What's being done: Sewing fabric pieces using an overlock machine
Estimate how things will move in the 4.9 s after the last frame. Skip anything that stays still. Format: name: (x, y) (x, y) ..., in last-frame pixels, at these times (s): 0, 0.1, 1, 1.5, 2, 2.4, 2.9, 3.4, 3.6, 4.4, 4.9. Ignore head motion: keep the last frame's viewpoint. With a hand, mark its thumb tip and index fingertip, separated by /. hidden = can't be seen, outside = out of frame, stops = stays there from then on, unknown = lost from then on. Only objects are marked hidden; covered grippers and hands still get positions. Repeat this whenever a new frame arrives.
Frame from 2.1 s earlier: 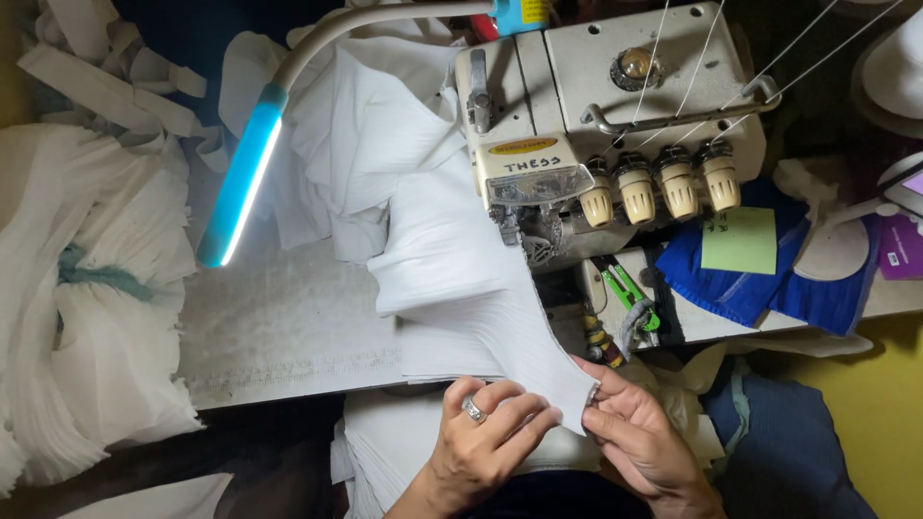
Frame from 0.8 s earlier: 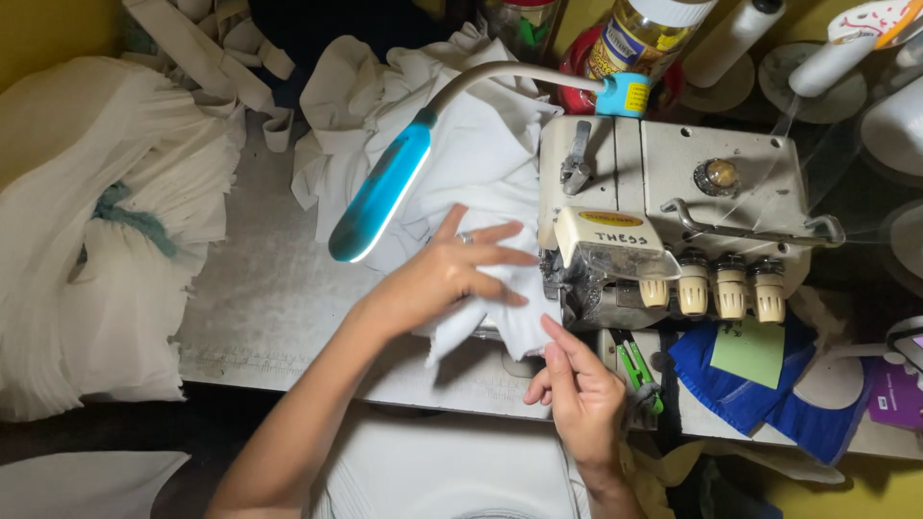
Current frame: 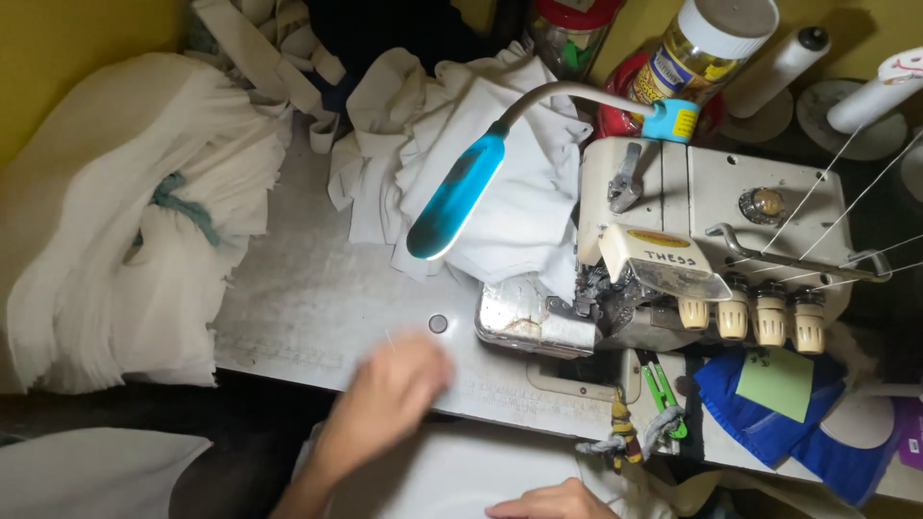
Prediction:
white ribbed fabric piece: (461, 469) (461, 469) (461, 469) (443, 511) outside outside outside outside outside (613, 443) (608, 445)
left hand: (438, 370)/(446, 363) (452, 474)/(458, 473) (406, 446)/(416, 445) (401, 482)/(389, 465) (464, 430)/(459, 417) outside outside/(341, 514) (466, 513)/(437, 486) (433, 394)/(450, 380) (538, 311)/(495, 326) (520, 284)/(517, 312)

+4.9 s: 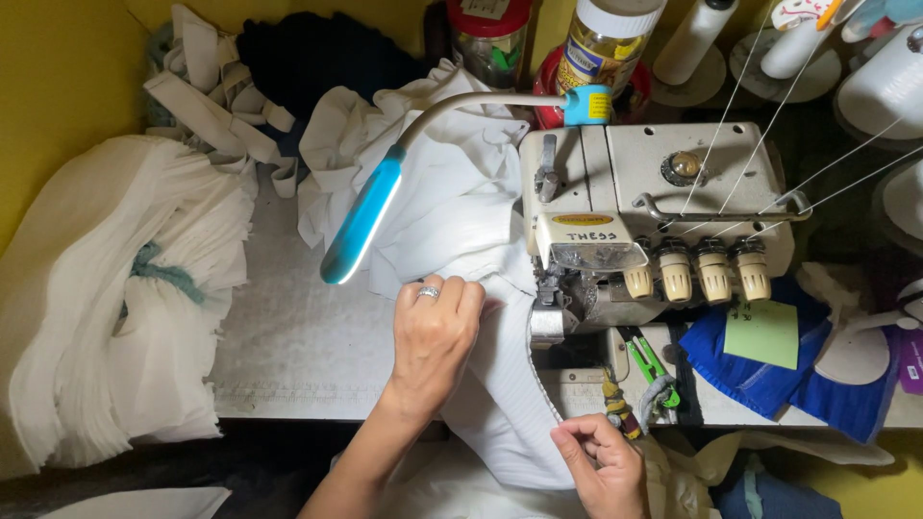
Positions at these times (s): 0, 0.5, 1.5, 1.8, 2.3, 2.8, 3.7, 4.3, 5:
white ribbed fabric piece: (498, 411) (542, 422) (524, 345) (487, 316) (482, 295) (492, 310) (496, 317) (490, 311) (481, 301)
left hand: (471, 283)/(472, 310) (533, 368)/(544, 322) (510, 285)/(512, 247) (479, 211)/(498, 205) (473, 182)/(484, 183) (569, 461)/(573, 456) (576, 479)/(587, 472) (584, 486)/(592, 465) (518, 394)/(532, 382)
right hand: (557, 435)/(560, 431) (592, 449)/(584, 445) (557, 419)/(561, 422) (540, 383)/(547, 393) (544, 391)/(555, 387) (597, 476)/(583, 428) (597, 481)/(593, 428) (624, 451)/(599, 436) (565, 425)/(560, 401)

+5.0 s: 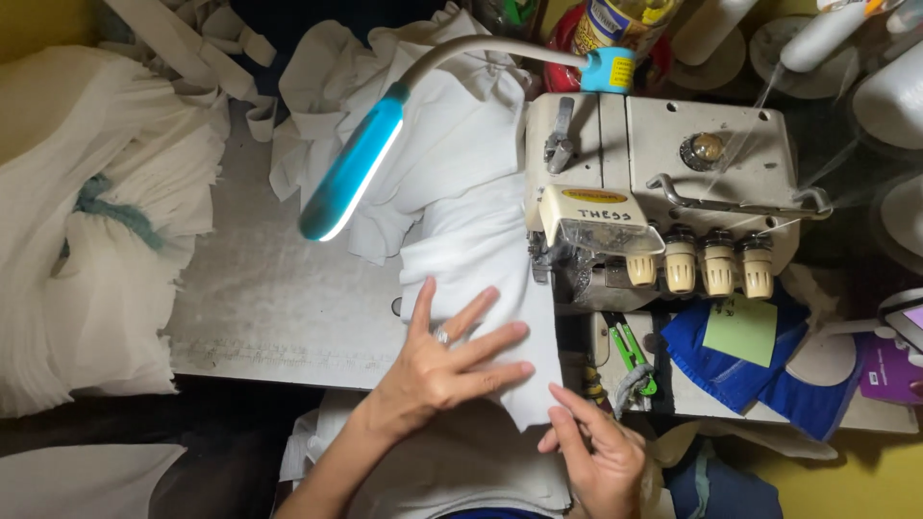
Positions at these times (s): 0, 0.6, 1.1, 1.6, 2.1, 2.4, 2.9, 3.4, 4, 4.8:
white ribbed fabric piece: (476, 274) (463, 172) (441, 203) stops
white ribbed fabric piece: (454, 469) (454, 469) (454, 469) (454, 469) (304, 507) outside outside (509, 454) (592, 373) (602, 409)
left hand: (513, 376)/(531, 365) (471, 241)/(507, 251) (347, 243)/(371, 188) (373, 435)/(371, 424) (354, 467)/(353, 458) (334, 458)/(340, 446) (355, 512)/(341, 496) (489, 296)/(485, 293) (514, 280)/(491, 302) (499, 295)/(505, 297)
right hand: (556, 410)/(554, 385) (542, 321)/(534, 292) (504, 428)/(492, 397) (443, 491)/(427, 456) (409, 456)/(397, 435) (373, 468)/(377, 449) (434, 482)/(427, 475) (530, 441)/(534, 413) (552, 416)/(555, 387) (553, 418)/(557, 416)

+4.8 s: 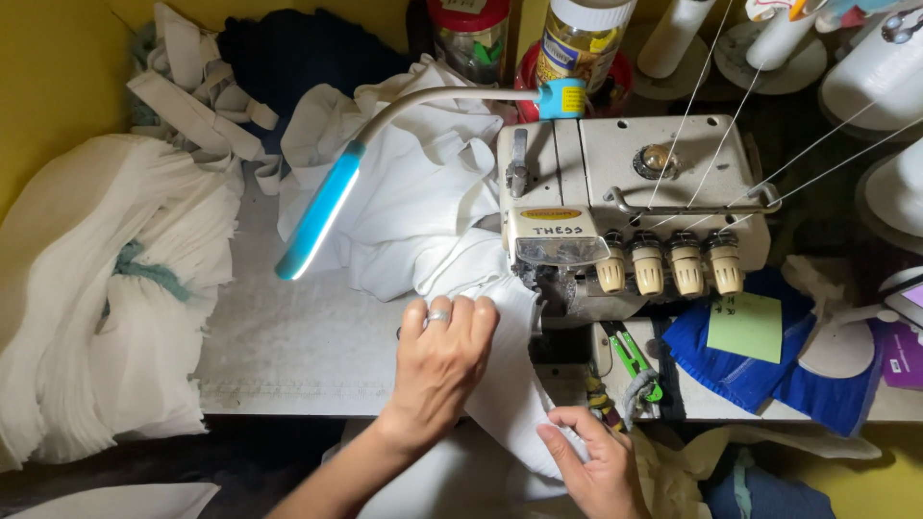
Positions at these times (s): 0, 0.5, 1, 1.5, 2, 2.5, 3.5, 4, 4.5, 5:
white ribbed fabric piece: (505, 401) (514, 394) (511, 387) (515, 378) (501, 396) (459, 333) (474, 303) (474, 305) (457, 299) (446, 227)
left hand: (467, 312)/(476, 314) (475, 297)/(488, 292) (474, 308)/(496, 287) (465, 286)/(476, 297) (509, 352)/(488, 313) (486, 265)/(474, 217) (538, 447)/(559, 434) (566, 461)/(573, 457) (503, 381)/(519, 379) (465, 293)/(485, 298)
right hand: (545, 430)/(550, 427) (559, 428)/(565, 410) (572, 425)/(566, 417) (576, 409)/(568, 404) (534, 434)/(541, 446) (516, 373)/(521, 376) (578, 447)/(569, 405) (590, 423)/(584, 414) (552, 423)/(546, 429) (524, 328)/(526, 357)

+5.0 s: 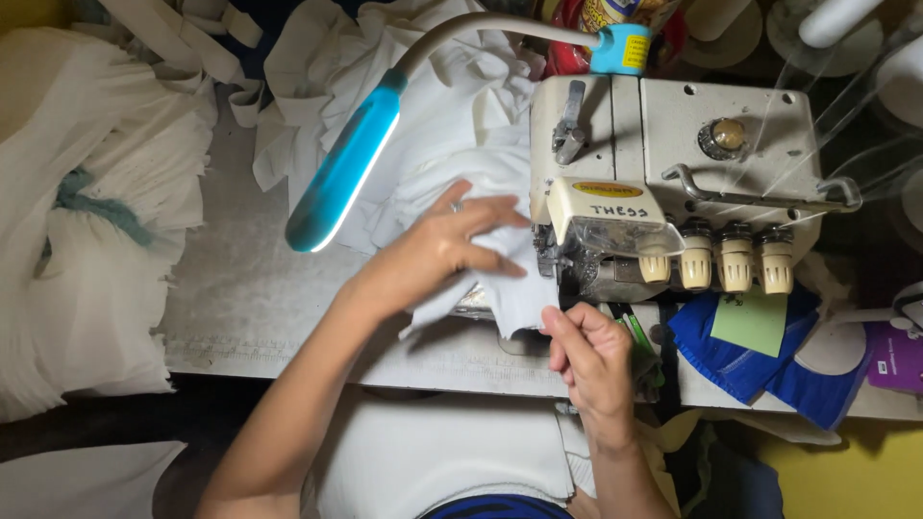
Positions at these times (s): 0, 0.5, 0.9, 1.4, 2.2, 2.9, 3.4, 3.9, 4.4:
white ribbed fabric piece: (483, 195) (479, 171) (402, 246) (384, 258) stops
white ribbed fabric piece: (440, 447) (440, 447) (440, 447) (440, 447) outside (541, 481) (581, 425) (590, 425) (597, 381)
left hand: (492, 271)/(515, 279) (470, 168)/(506, 158) (367, 288)/(362, 238) (387, 428)/(394, 421) (370, 484)/(362, 464) (474, 314)/(500, 273) (478, 297)/(492, 292) (472, 298)/(508, 292) (492, 280)/(522, 271)
right hand: (551, 313)/(550, 344) (546, 313)/(545, 362) (459, 514)/outside (449, 507)/(444, 496) (401, 476)/(419, 457) (559, 422)/(558, 422) (561, 422)/(564, 425) (567, 430)/(570, 435) (613, 412)/(615, 409)

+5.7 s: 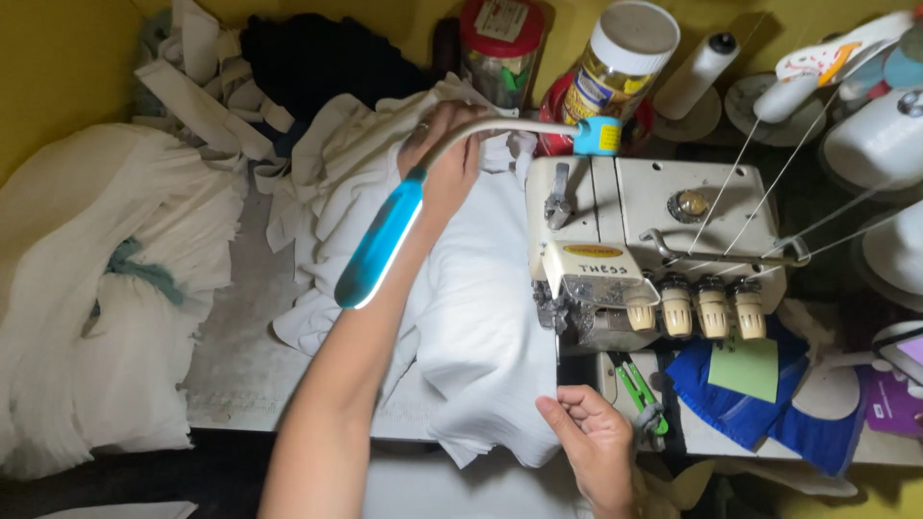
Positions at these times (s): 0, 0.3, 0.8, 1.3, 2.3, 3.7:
white ribbed fabric piece: (483, 303) (491, 304) (497, 320) (499, 319) (486, 305) (423, 292)
left hand: (475, 131)/(484, 125) (553, 442)/(558, 423) (552, 483)/(565, 481) (572, 506)/(569, 501) (525, 397)/(539, 395) (402, 481)/(410, 482)
right hand: (545, 405)/(547, 407) (566, 457)/(565, 436) (578, 493)/(575, 451) (598, 490)/(586, 449) (565, 433)/(554, 404) outside

